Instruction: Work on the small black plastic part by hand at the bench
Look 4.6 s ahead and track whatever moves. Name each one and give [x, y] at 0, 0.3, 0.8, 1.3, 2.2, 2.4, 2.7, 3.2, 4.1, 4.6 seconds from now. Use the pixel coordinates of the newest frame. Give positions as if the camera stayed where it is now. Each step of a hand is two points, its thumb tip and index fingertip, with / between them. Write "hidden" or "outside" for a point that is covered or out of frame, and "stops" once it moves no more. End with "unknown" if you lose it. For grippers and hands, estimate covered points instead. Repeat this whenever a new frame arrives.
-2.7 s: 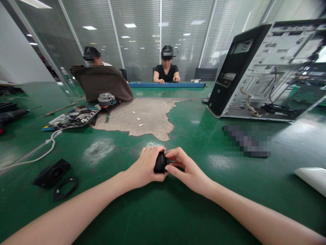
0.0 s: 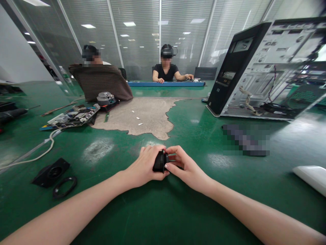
left hand: [166, 171]/[167, 151] [164, 171]/[167, 152] [164, 171]/[166, 152] [164, 171]/[167, 151] [167, 173]/[166, 152] [167, 173]/[166, 151] [168, 173]/[164, 146] [168, 178]/[164, 146] [166, 171]/[168, 148] [165, 170]/[167, 148]

